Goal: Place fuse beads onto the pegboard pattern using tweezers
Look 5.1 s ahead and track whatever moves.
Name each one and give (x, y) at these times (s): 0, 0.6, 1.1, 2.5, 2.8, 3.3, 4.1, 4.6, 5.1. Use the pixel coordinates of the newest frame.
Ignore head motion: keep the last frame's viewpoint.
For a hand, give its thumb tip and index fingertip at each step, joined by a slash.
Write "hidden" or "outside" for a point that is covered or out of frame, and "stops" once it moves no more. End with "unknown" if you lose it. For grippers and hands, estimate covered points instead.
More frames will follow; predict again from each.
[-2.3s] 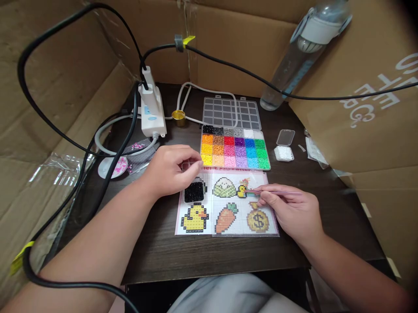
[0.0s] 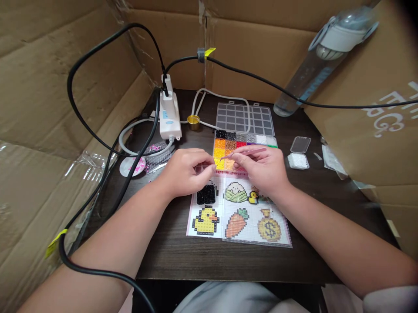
pink curved-tip tweezers: (244, 153) (294, 197) (291, 198) (276, 234) (306, 206) (290, 194) (287, 194) (289, 193) (254, 146)
right hand: (232, 153)/(232, 155) (282, 196)/(276, 196) (278, 198)/(272, 198) (262, 235)/(256, 238) (281, 206)/(279, 210) (276, 193)/(272, 193) (274, 193)/(271, 194) (277, 192)/(274, 193) (240, 153)/(240, 154)

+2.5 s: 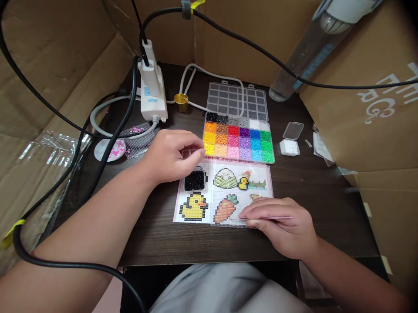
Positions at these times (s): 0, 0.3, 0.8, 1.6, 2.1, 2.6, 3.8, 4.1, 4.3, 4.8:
pink curved-tip tweezers: (263, 218) (294, 190) (279, 179) (276, 180) (278, 178) (246, 128) (230, 140) (230, 141) (231, 139) (299, 145)
right hand: (249, 220)/(243, 223) (269, 191)/(267, 195) (265, 179)/(261, 179) (263, 179)/(260, 180) (266, 178)/(263, 179) (230, 135)/(229, 137) (217, 144)/(217, 144) (218, 144)/(218, 144) (219, 143)/(219, 143) (271, 147)/(269, 145)

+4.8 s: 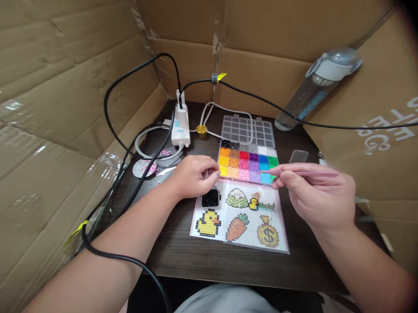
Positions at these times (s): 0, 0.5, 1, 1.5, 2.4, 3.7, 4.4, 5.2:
pink curved-tip tweezers: (300, 173) (288, 206) (289, 207) (288, 207) (246, 165) (247, 166) (273, 162) (286, 204)
right hand: (278, 173)/(276, 171) (277, 205)/(273, 204) (274, 206)/(271, 204) (274, 206)/(271, 203) (236, 167)/(235, 168) (236, 168)/(235, 171) (255, 163)/(254, 165) (275, 204)/(270, 203)

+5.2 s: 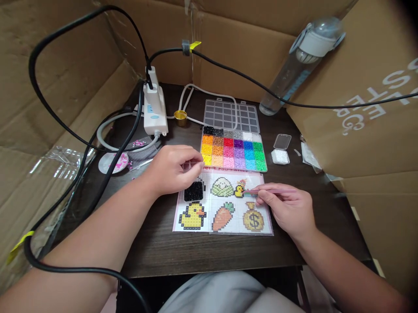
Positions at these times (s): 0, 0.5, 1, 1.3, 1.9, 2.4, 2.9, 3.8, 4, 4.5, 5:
pink curved-tip tweezers: (270, 190) (270, 191) (259, 155) (228, 151) (226, 153) (226, 153) (227, 152) (275, 139) (285, 182) (272, 188) (271, 188)
right hand: (259, 191)/(254, 191) (258, 191)/(255, 191) (242, 158)/(240, 160) (217, 152)/(217, 154) (216, 156)/(216, 157) (216, 156)/(216, 158) (216, 155)/(216, 159) (257, 141)/(255, 144) (274, 177)/(271, 178) (260, 187)/(255, 188) (257, 188)/(254, 188)

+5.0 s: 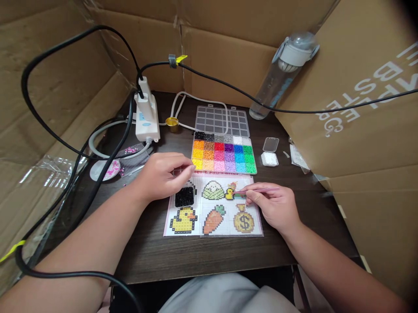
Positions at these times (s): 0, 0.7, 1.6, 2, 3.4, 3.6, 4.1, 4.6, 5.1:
pink curved-tip tweezers: (259, 190) (258, 188) (216, 154) (216, 154) (215, 158) stops
right hand: (246, 191)/(243, 191) (248, 188)/(244, 189) (205, 157)/(206, 156) (205, 155)/(206, 156) (205, 160)/(204, 163) stops

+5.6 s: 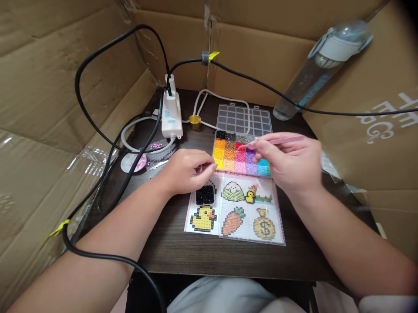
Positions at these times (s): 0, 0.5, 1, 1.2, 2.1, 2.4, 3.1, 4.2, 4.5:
pink curved-tip tweezers: (272, 142) (287, 197) (284, 196) (284, 196) (298, 182) (246, 152) (240, 156) (242, 155) (297, 155)
right hand: (254, 142)/(253, 148) (276, 197)/(271, 199) (272, 194)/(267, 202) (272, 193)/(266, 199) (279, 179)/(275, 183) (236, 153)/(235, 155) (229, 159)/(229, 160) (230, 157)/(230, 159) (273, 156)/(271, 158)

